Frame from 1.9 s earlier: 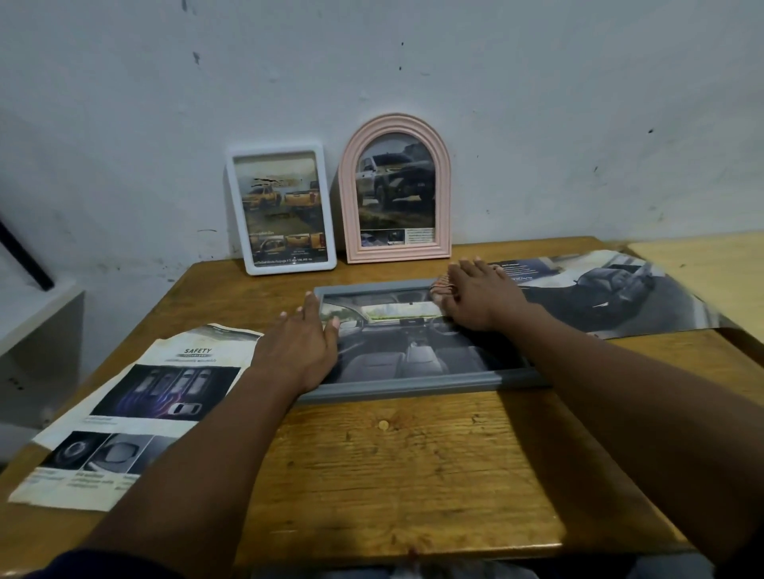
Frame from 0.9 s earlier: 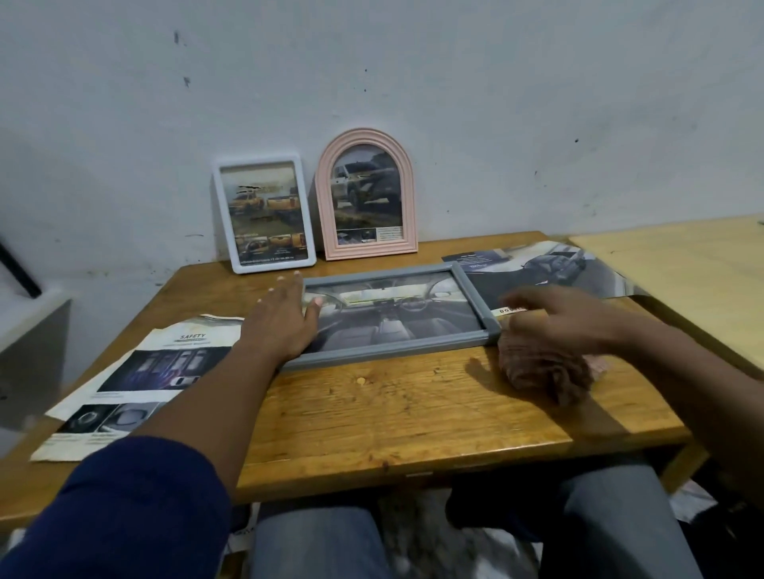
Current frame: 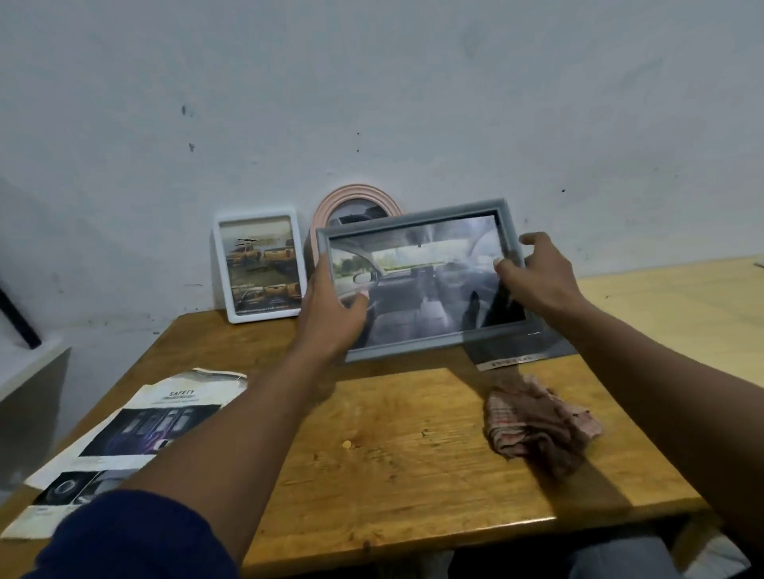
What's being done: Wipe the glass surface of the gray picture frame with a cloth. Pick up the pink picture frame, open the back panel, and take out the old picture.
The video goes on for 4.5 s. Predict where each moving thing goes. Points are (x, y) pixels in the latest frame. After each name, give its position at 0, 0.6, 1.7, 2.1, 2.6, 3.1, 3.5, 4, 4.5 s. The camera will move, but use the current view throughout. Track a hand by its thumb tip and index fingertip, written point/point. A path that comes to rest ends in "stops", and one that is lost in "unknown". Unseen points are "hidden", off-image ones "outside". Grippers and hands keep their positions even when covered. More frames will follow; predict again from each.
gray rectangular picture frame: (424, 282) (492, 230) (486, 235) stops
pink arched picture frame: (356, 205) (356, 205) (356, 205) (353, 228) (353, 227) (366, 323) (423, 342) (341, 361) (373, 393)
brown arched back panel: hidden hidden hidden hidden hidden hidden hidden (354, 352) (377, 391)
arched picture printed ADVANCED: (356, 212) (356, 212) (356, 212) (354, 232) (355, 231) (366, 317) (418, 334) hidden hidden
left hand: (363, 288)/(329, 247) (455, 253)/(426, 209) (378, 261)/(349, 220) (346, 266)/(318, 233) (346, 265)/(315, 231) (331, 313)/(318, 304) (377, 337)/(382, 350) (311, 231)/(321, 245) (324, 340)/(318, 333)
right hand: (498, 261)/(521, 237) (549, 230)/(568, 215) (424, 243)/(427, 225) (387, 251)/(399, 228) (396, 249)/(406, 225) (424, 298)/(415, 290) (447, 268)/(446, 272) (371, 277)/(371, 282) (381, 359)/(393, 337)

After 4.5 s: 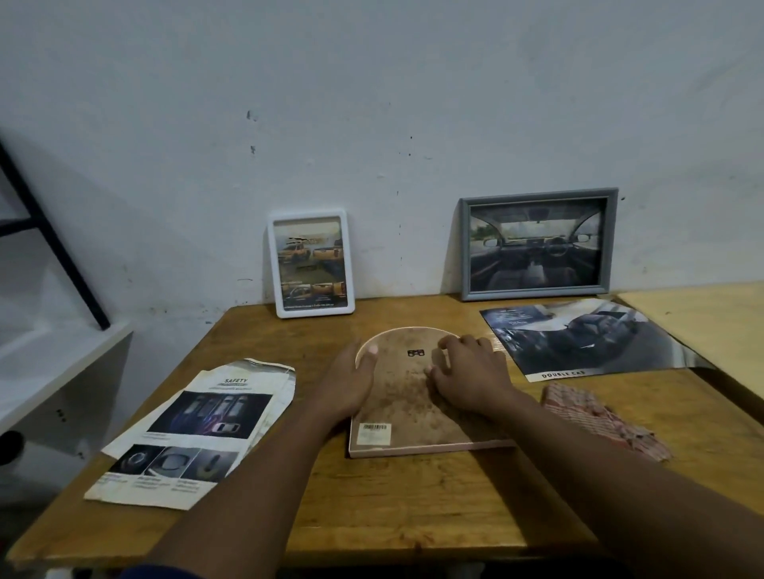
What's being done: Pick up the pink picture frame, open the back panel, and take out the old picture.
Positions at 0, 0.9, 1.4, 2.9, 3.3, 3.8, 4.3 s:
pink arched picture frame: (424, 396) (372, 393) stops
brown arched back panel: (421, 394) (429, 391) (422, 394) (417, 372) (424, 320) (551, 333) (493, 348)
left hand: (373, 340)/(364, 332) (390, 335)/(364, 324) (383, 330)/(359, 321) (384, 338)/(349, 302) (390, 291)/(353, 255) (517, 350)/(494, 304) (469, 350)/(452, 318)
right hand: (427, 363)/(439, 342) (391, 338)/(399, 311) (375, 333)/(397, 315) (446, 339)/(469, 308) (466, 280)/(475, 261) (566, 294)/(567, 284) (506, 326)/(510, 318)

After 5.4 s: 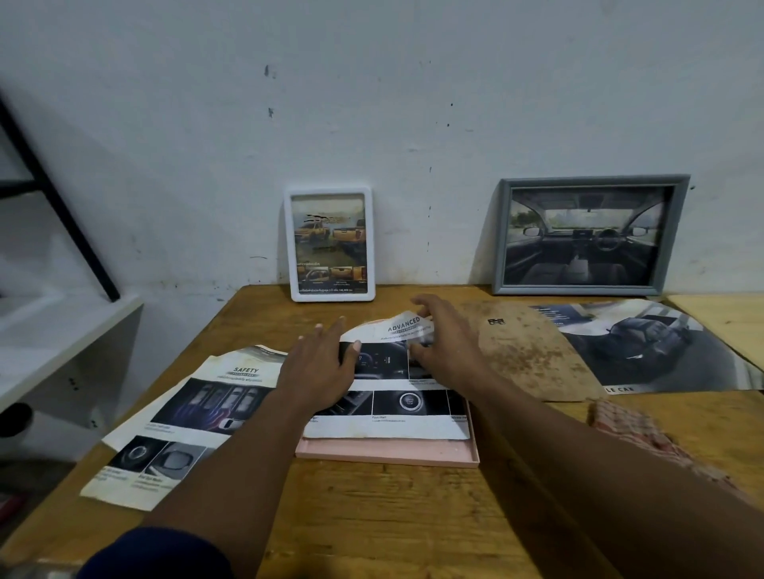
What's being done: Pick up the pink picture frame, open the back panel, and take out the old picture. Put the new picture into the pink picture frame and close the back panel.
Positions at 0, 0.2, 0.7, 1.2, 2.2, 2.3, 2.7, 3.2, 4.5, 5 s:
arched picture printed ADVANCED: (388, 380) (391, 371) (485, 332) (655, 325) (644, 356) stops
white-backed arched truck picture: (267, 353) (267, 353) (267, 353) (267, 353) (267, 353) (267, 353) (267, 353) (251, 387) (375, 376) (376, 391)
left hand: (356, 340)/(341, 317) (359, 337)/(344, 309) (415, 299)/(404, 262) (587, 322)/(582, 285) (461, 330)/(449, 300) (400, 340)/(390, 313) (337, 359)/(331, 337) (232, 391)/(217, 367) (305, 355)/(299, 338) (338, 368)/(338, 347)
right hand: (410, 342)/(411, 297) (427, 303)/(423, 276) (502, 305)/(519, 267) (675, 307)/(672, 270) (490, 325)/(485, 307) (440, 347)/(437, 328) (391, 359)/(390, 335) (269, 396)/(273, 354) (422, 334)/(406, 298) (404, 365)/(397, 350)

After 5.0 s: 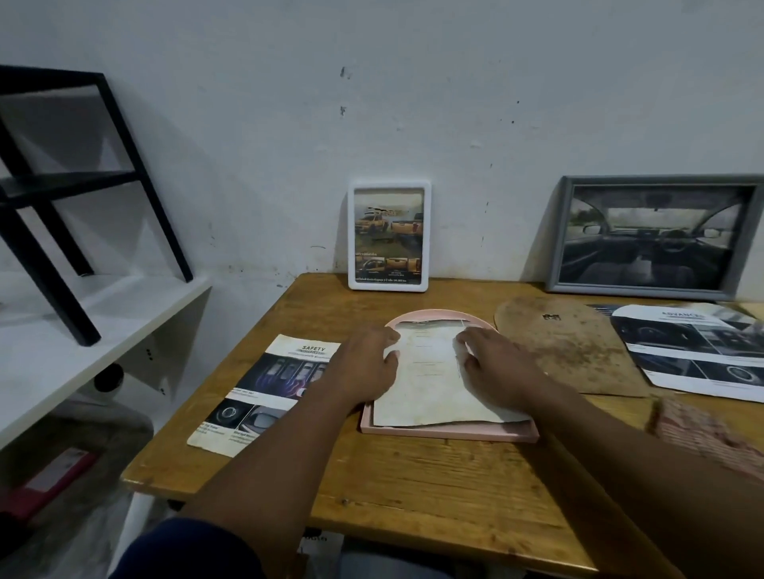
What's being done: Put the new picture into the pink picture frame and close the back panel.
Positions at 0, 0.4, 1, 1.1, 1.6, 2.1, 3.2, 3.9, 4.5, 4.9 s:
brown arched back panel: (567, 346) (567, 346) (567, 346) (567, 346) (560, 348) (539, 346) (470, 354) (452, 363) (458, 360) (454, 368)
white-backed arched truck picture: (434, 374) (444, 373) (453, 366) (453, 366) (448, 363) (437, 362) (392, 393) hidden hidden hidden
left hand: (398, 350)/(398, 331) (410, 350)/(409, 330) (418, 346)/(418, 327) (418, 346)/(418, 327) (413, 344)/(412, 325) (402, 344)/(401, 325) (393, 328)/(398, 308) (406, 343)/(408, 321) (427, 327)/(415, 299) (431, 336)/(422, 302)
right hand: (462, 351)/(455, 337) (485, 332)/(502, 306) (539, 351)/(614, 312) (541, 351)/(618, 313) (532, 349)/(602, 316) (517, 353)/(594, 311) (465, 351)/(518, 314) (457, 346)/(471, 325) (453, 324)/(470, 298) (449, 334)/(455, 303)

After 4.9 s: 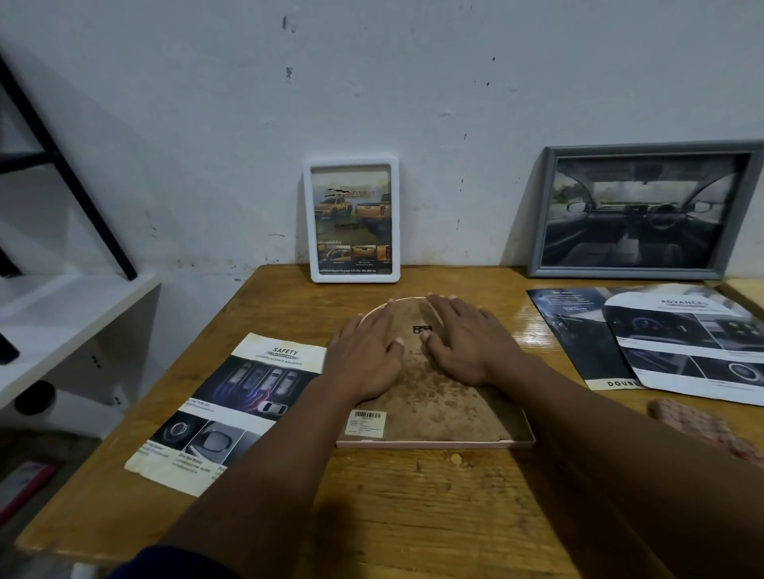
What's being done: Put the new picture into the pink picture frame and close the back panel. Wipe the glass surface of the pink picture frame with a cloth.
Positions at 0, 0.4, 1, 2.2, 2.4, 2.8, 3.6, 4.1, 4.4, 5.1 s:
red checkered cloth: (707, 427) (707, 427) (707, 427) (707, 427) (707, 427) (707, 427) (629, 435) (430, 338) (430, 341) (446, 355)
pink arched picture frame: (430, 376) (430, 376) (430, 376) (463, 339) (475, 357) (483, 367) stops
white-backed arched truck picture: hidden hidden hidden (462, 328) (473, 350) (484, 361) (491, 366) stops
left hand: (401, 334)/(391, 295) (401, 333)/(383, 297) (404, 328)/(387, 299) (428, 246)/(409, 253) (444, 326)/(421, 301) (450, 349)/(424, 306) (457, 349)/(431, 312) (421, 335)/(405, 290) (426, 344)/(408, 287) (430, 335)/(409, 286)
right hand: (422, 332)/(429, 294) (420, 330)/(428, 303) (444, 320)/(458, 305) (505, 301)/(508, 281) (509, 331)/(517, 311) (514, 350)/(518, 327) (620, 385)/(603, 356) (440, 321)/(431, 301) (442, 339)/(432, 306) (466, 354)/(445, 317)

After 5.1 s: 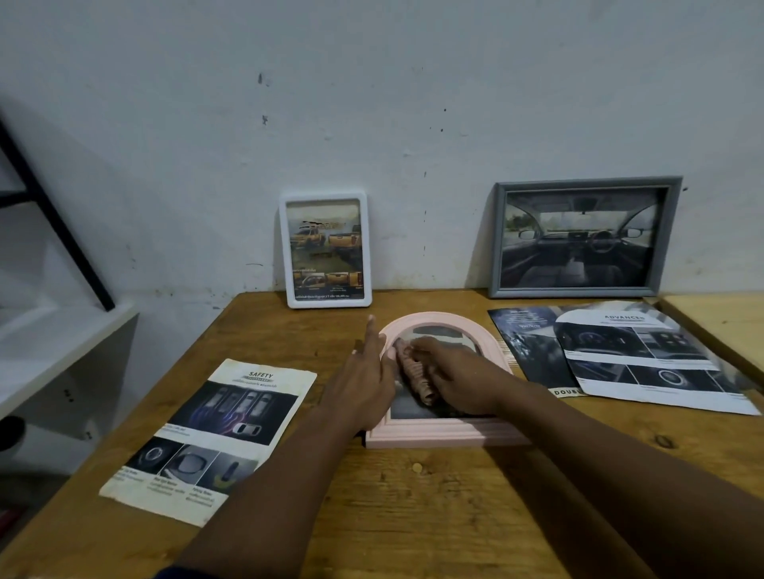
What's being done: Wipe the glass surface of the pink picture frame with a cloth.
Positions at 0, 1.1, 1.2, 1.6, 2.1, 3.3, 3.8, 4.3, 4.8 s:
red checkered cloth: (417, 374) (408, 400) (446, 406) (421, 415) (478, 419) (485, 396) (403, 435) (439, 444) (408, 365)
left hand: (395, 355)/(376, 310) (391, 347)/(372, 312) (390, 347)/(372, 311) (390, 346)/(370, 313) (389, 348)/(370, 315) (414, 351)/(390, 322) (394, 325)/(383, 314) (454, 457)/(438, 381) (404, 351)/(385, 324)
right hand: (429, 371)/(410, 337) (410, 402)/(409, 341) (458, 406)/(445, 349) (386, 426)/(418, 357) (484, 418)/(471, 389) (490, 398)/(490, 357) (378, 442)/(372, 392) (463, 373)/(478, 351) (462, 377)/(473, 347)

